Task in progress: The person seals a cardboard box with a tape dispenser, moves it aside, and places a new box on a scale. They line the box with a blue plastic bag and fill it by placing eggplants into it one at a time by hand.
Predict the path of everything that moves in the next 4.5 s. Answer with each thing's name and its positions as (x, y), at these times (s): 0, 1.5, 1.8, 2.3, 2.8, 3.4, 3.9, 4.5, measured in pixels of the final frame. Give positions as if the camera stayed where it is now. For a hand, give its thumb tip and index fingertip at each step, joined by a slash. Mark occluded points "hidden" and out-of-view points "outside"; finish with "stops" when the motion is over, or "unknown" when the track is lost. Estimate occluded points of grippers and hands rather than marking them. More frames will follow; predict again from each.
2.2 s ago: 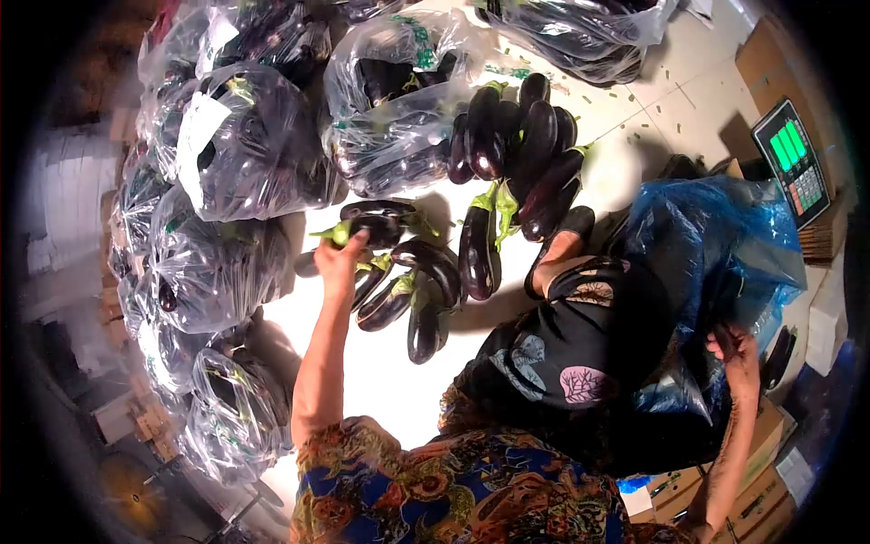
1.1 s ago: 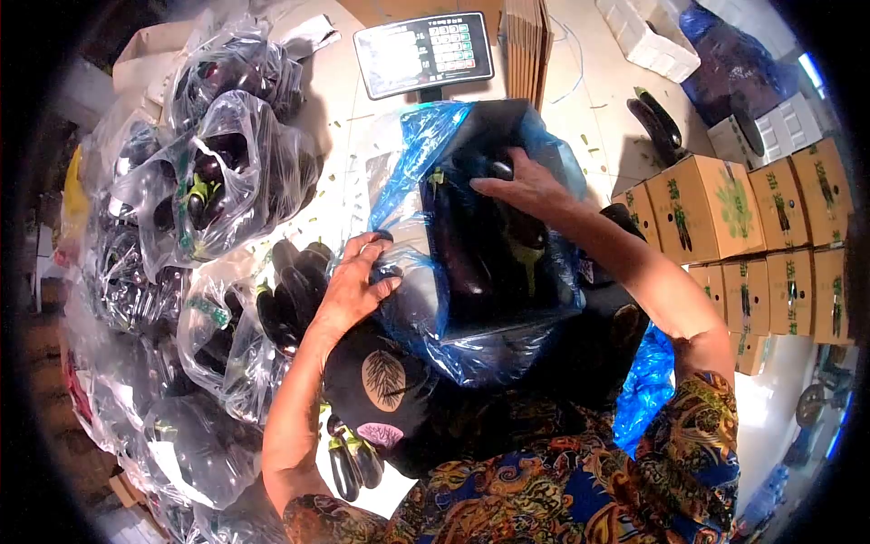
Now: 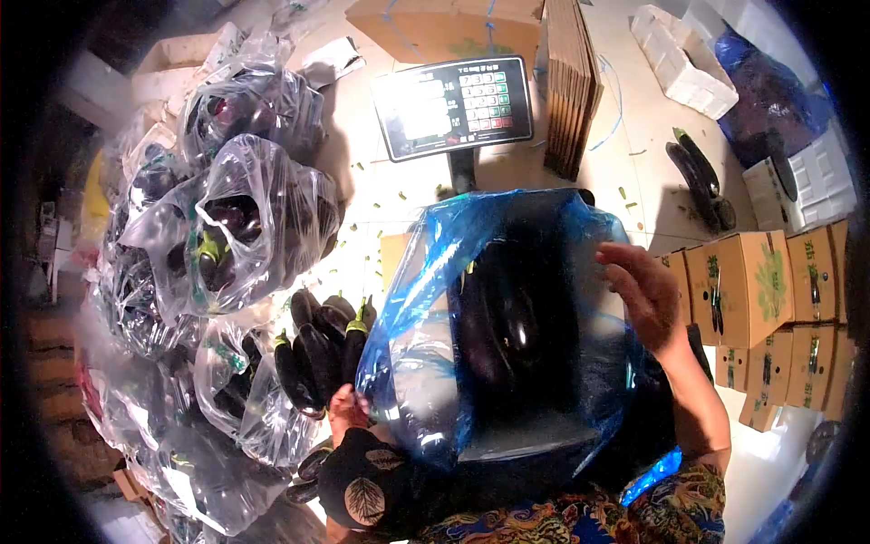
curved purple eggplant: (372, 460) (372, 460) (372, 460) (372, 460) (372, 460) (372, 460) (344, 466) (295, 473)
blue plastic bag: (496, 333) (497, 353) (476, 379) (518, 357) (548, 313) (496, 370) (501, 399) (498, 360)
left hand: (339, 402)/(342, 390) (356, 517)/(340, 518) (363, 502)/(341, 499) (358, 515)/(337, 516) (377, 487)/(365, 473) (411, 502)/(382, 499) (378, 457)/(369, 443) (306, 475)/(288, 462)
right hand: (610, 274)/(604, 251) (548, 320)/(545, 304) (543, 365)/(541, 331) (568, 348)/(567, 333) (589, 315)/(572, 310) (558, 391)/(545, 364) (470, 476)/(439, 456) (447, 483)/(442, 462)

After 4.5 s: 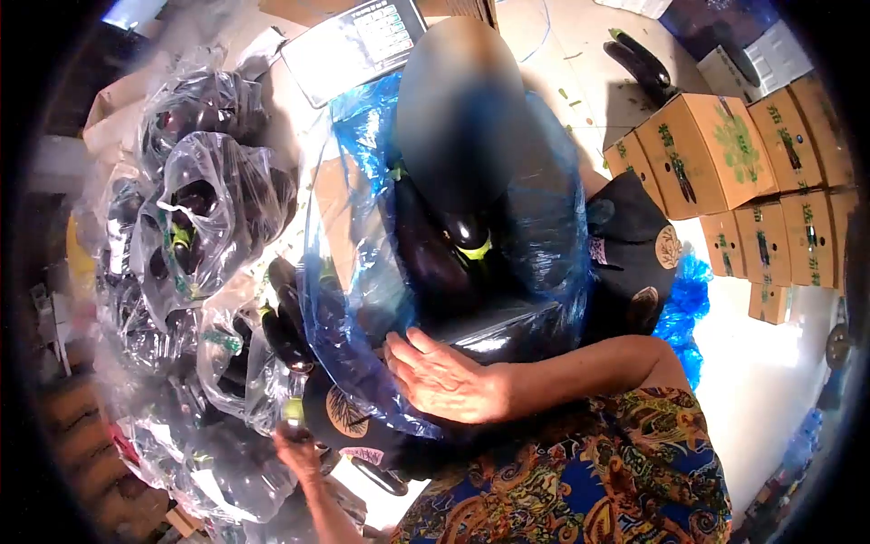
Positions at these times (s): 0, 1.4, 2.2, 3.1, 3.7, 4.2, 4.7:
dark purple eggplant: (459, 218) (457, 208) (457, 208) (446, 200) hidden hidden hidden
curved purple eggplant: (294, 428) (499, 219) (495, 211) (230, 305) (281, 413) (347, 427) (328, 438)
blue plastic bag: (449, 258) (486, 245) (458, 229) (458, 229) (458, 229) (458, 229) (470, 222)
left hand: (304, 428)/(284, 419) (473, 244)/(470, 197) (470, 201)/(453, 170) (220, 324)/(180, 262) (286, 409)/(273, 383) (358, 417)/(342, 408) (367, 446)/(357, 447)
right hand: (415, 391)/(406, 369) (615, 381)/(595, 363) (494, 182)/(495, 165) (466, 208)/(463, 178) (434, 198)/(439, 170) (453, 180)/(454, 160) (471, 177)/(462, 147)

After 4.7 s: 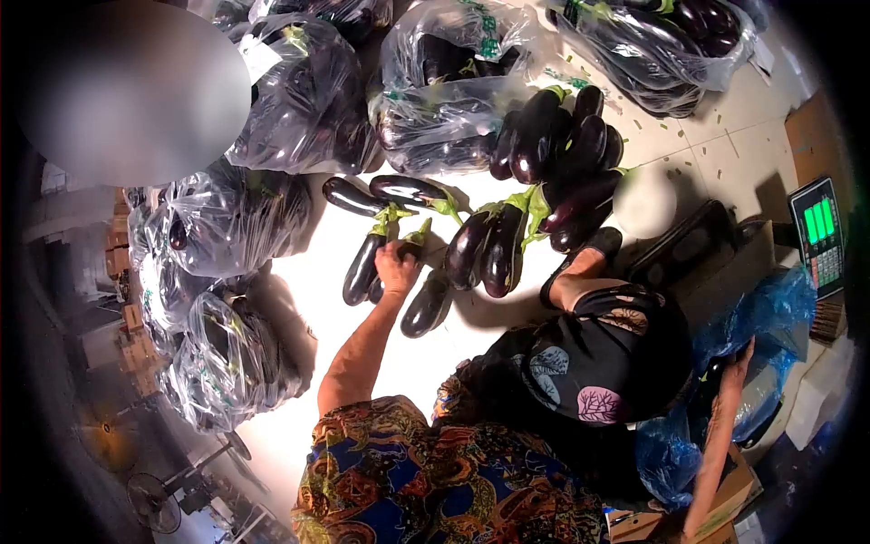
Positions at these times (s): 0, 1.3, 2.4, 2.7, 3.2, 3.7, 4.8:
slender purple eggplant: (363, 265) (363, 265) (363, 265) (363, 265) (376, 267) (369, 297) (371, 279)
glossy purple eggplant: (408, 190) (414, 217) (482, 163) (479, 177) stops
blue plastic bag: (723, 374) (729, 381) (727, 389) (725, 382) (731, 387) (719, 392) (725, 379)
left hand: (410, 256)/(403, 243) (404, 237)/(433, 223) (462, 183)/(452, 160) (367, 265)/(349, 247) (383, 302)/(365, 293) (376, 318)/(366, 308) (420, 281)/(392, 270)
right hand: (734, 347)/(750, 332) (722, 379)/(738, 358) (715, 392)/(726, 372) (721, 411)/(731, 372) (714, 403)/(726, 376) (705, 407)/(717, 384) (699, 407)/(705, 393)

